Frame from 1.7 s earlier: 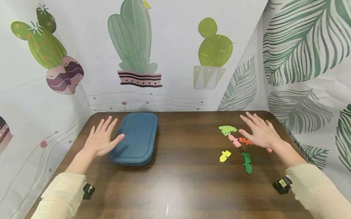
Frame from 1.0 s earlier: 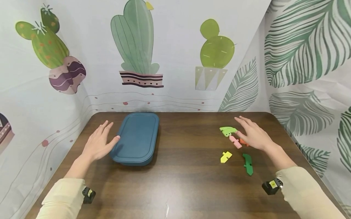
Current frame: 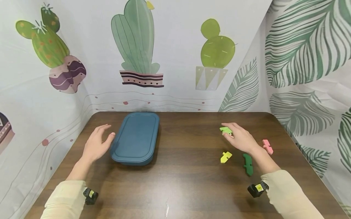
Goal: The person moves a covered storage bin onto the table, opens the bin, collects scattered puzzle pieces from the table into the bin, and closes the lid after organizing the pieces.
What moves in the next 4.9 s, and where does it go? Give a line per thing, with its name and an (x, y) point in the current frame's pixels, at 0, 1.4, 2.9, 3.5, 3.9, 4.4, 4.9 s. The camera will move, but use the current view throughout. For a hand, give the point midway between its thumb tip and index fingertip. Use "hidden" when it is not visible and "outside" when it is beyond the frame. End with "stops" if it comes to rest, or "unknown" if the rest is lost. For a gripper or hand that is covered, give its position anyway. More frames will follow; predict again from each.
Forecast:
left hand: (112, 130) (110, 132) (116, 135) stops
right hand: (224, 129) (204, 126) (177, 135) (167, 139) (161, 140) (156, 140) (154, 142)

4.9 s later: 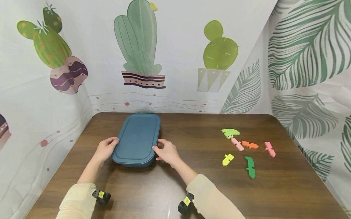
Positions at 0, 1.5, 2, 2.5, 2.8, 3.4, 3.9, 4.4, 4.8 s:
blue storage bin: (137, 145) (141, 145) (144, 146) (148, 147) (150, 146) (155, 147) (158, 147) (163, 148) (167, 147)
blue bin lid: (137, 137) (141, 138) (144, 139) (147, 139) (150, 139) (155, 140) (158, 140) (163, 140) (167, 140)
left hand: (118, 138) (123, 140) (127, 141) (130, 142) (132, 142) (138, 143) (141, 143) (145, 144) (150, 144)
right hand: (156, 143) (160, 144) (163, 144) (167, 145) (169, 145) (175, 146) (178, 147) (183, 147) (187, 147)

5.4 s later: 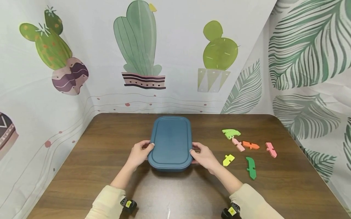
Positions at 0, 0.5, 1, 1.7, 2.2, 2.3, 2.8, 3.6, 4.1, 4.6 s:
left hand: (154, 144) (157, 144) (160, 145) (161, 144) (160, 144) (160, 144) (156, 144) (161, 149) (166, 155) (168, 159)
right hand: (191, 148) (194, 149) (197, 149) (198, 150) (199, 149) (199, 149) (202, 148) (199, 150) (194, 156) unknown

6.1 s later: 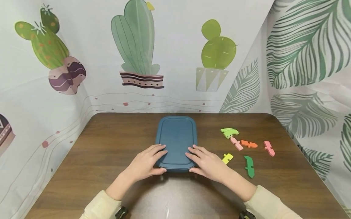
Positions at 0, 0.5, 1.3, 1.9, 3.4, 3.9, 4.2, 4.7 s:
left hand: (167, 161) (167, 161) (167, 160) (167, 158) (162, 147) (157, 138) stops
right hand: (189, 163) (190, 163) (190, 161) (190, 159) (190, 154) stops

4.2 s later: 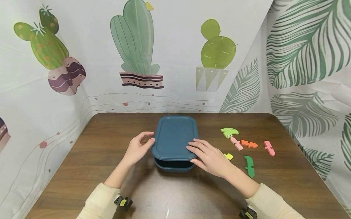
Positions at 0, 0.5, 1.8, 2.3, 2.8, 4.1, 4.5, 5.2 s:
right hand: (190, 155) (190, 155) (190, 156) (191, 153) (195, 145) (199, 135) (198, 137) (197, 137)

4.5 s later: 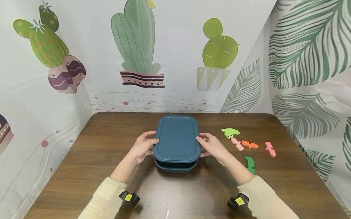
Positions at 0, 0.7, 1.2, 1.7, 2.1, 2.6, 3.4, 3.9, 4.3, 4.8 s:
blue bin lid: (177, 138) (177, 138) (178, 138) (177, 136) (174, 136) (169, 135) (161, 135) (155, 137) (150, 137) (144, 138)
left hand: (158, 137) (159, 137) (159, 137) (158, 136) (155, 135) (150, 135) (141, 136) (135, 137) (130, 139) (123, 140)
right hand: (198, 137) (198, 137) (198, 137) (198, 135) (195, 134) (190, 134) (183, 134) (177, 135) (173, 135) (166, 135)

